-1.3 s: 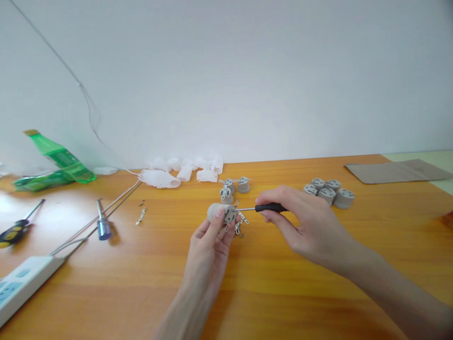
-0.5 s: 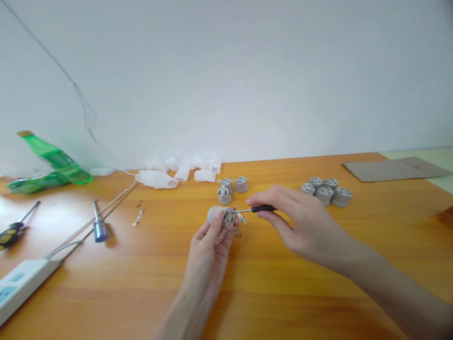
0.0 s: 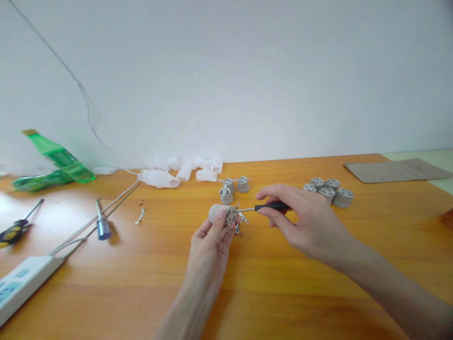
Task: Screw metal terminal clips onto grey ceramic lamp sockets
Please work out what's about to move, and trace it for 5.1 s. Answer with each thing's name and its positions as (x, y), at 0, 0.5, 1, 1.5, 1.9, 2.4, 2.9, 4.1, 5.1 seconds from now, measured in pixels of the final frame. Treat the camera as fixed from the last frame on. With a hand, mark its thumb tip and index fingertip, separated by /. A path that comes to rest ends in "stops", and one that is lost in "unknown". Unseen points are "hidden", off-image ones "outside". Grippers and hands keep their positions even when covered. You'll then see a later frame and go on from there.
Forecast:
grey ceramic lamp socket with metal clip: (222, 215) (224, 216) (233, 222) (220, 214) (222, 216) (218, 212) hidden (229, 221) (258, 230)
small black-handled screwdriver: (263, 207) (267, 209) (272, 210) (265, 213) (263, 216) (259, 221) (250, 231) (264, 209) (281, 198)
left hand: (227, 210)/(229, 210) (228, 212)/(231, 211) (238, 215)/(238, 215) (228, 211)/(227, 210) (231, 214)/(231, 212) (232, 213)/(216, 208) unknown
right hand: (266, 210)/(256, 204) (267, 209)/(257, 203) (268, 205)/(257, 199) (259, 215)/(250, 216) (259, 213)/(256, 226) (256, 216)/(253, 226) (245, 239)/(242, 237) (263, 214)/(258, 214) (280, 199)/(279, 197)

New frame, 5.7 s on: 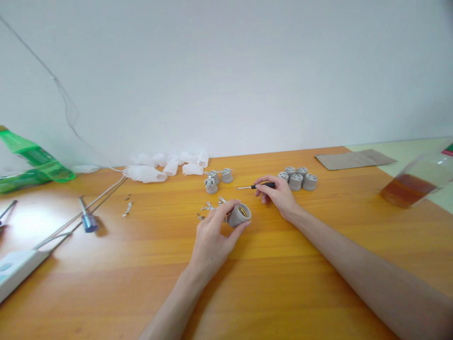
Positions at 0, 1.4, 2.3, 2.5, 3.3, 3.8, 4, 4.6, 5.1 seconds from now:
grey ceramic lamp socket with metal clip: (239, 215) (247, 224) (248, 226) (246, 225) (244, 220) (245, 221) (236, 217) (237, 221) (240, 220)
left hand: (245, 222)/(239, 206) (250, 231)/(249, 215) (246, 232)/(248, 218) (245, 231)/(245, 218) (247, 229)/(246, 210) (242, 230)/(247, 215) (239, 225)/(237, 207) (244, 228)/(241, 207) (241, 226)/(242, 208)

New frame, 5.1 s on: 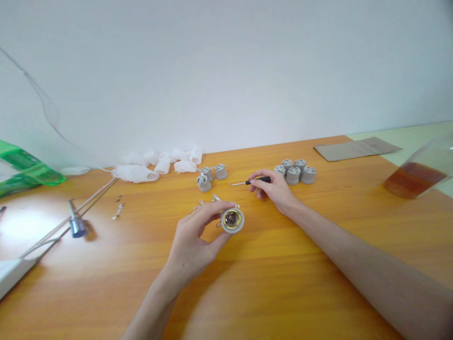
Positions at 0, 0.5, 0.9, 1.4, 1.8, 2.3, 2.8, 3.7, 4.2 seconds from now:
grey ceramic lamp socket with metal clip: (232, 220) (223, 214) (217, 209) (218, 210) (218, 211) (216, 209) (215, 210) (235, 227) (237, 226)
small black-handled screwdriver: (252, 181) (255, 182) (236, 196) (233, 198) (234, 199) (229, 201) (229, 196) (245, 178) (246, 177)
left hand: (233, 227)/(234, 207) (224, 221)/(222, 204) (219, 216)/(211, 201) (221, 218)/(213, 203) (219, 218)/(213, 203) (220, 216)/(211, 200) (220, 217)/(212, 200) (237, 235)/(241, 229) (244, 238)/(241, 237)
right hand: (250, 181)/(250, 180) (260, 177)/(257, 179) (239, 202)/(231, 205) (238, 202)/(232, 208) (238, 202)/(233, 207) (235, 206)/(228, 208) (234, 204)/(227, 207) (253, 179)/(247, 181) (254, 177)/(248, 180)

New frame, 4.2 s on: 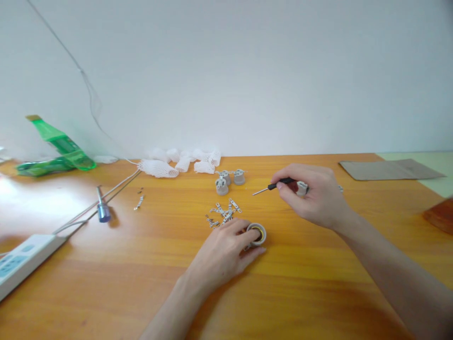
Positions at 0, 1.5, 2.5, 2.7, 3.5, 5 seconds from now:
grey ceramic lamp socket with metal clip: (256, 234) (210, 205) (222, 211) (222, 211) (222, 210) (218, 205)
small black-handled screwdriver: (273, 186) (252, 201) (255, 192) (255, 192) (256, 195) (249, 203)
left hand: (262, 248)/(259, 247) (202, 198)/(209, 200) (217, 203)/(222, 205) (217, 204)/(223, 205) (214, 204)/(223, 204) (211, 198)/(221, 201)
right hand: (282, 187)/(275, 189) (254, 205)/(251, 202) (258, 196)/(256, 191) (257, 197)/(256, 192) (257, 200)/(254, 198) (252, 202)/(239, 197)

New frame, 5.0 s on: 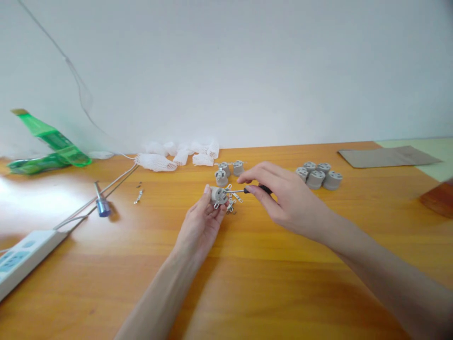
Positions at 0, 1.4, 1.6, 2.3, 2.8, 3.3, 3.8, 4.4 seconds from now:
right hand: (252, 190)/(239, 185) (253, 193)/(241, 187) (254, 188)/(247, 185) (256, 187)/(246, 181) (256, 184)/(247, 181) (257, 187)/(246, 179) (253, 189)/(242, 184) (253, 188)/(242, 181)

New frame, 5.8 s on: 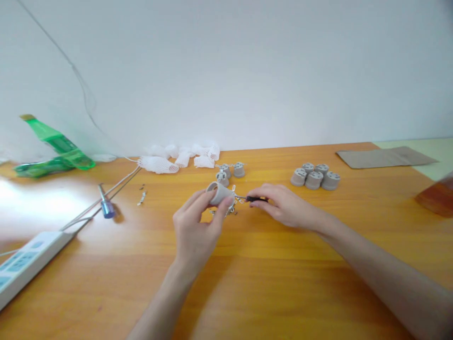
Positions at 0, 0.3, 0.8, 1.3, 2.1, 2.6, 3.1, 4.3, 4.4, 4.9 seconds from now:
grey ceramic lamp socket with metal clip: (219, 195) (243, 210) (234, 205) (215, 193) (216, 192) (221, 195) (214, 190) (220, 193) stops
small black-handled screwdriver: (251, 198) (255, 201) (253, 202) (249, 184) (253, 183) (259, 185) (254, 186) (258, 182) (261, 186) (257, 187)
left hand: (230, 201)/(226, 199) (249, 224)/(242, 205) (245, 213)/(242, 206) (216, 189)/(222, 190) (217, 189)/(224, 190) (221, 190)/(227, 191) (215, 187)/(222, 188) (223, 191)/(226, 191) stops
right hand: (253, 203)/(244, 203) (253, 207)/(244, 210) (252, 205)/(243, 204) (260, 185)/(244, 182) (259, 185)/(248, 180) (259, 180)/(252, 178) (258, 180)/(249, 181) (262, 183)/(252, 178) (260, 179)/(254, 177) (258, 182)/(252, 180)

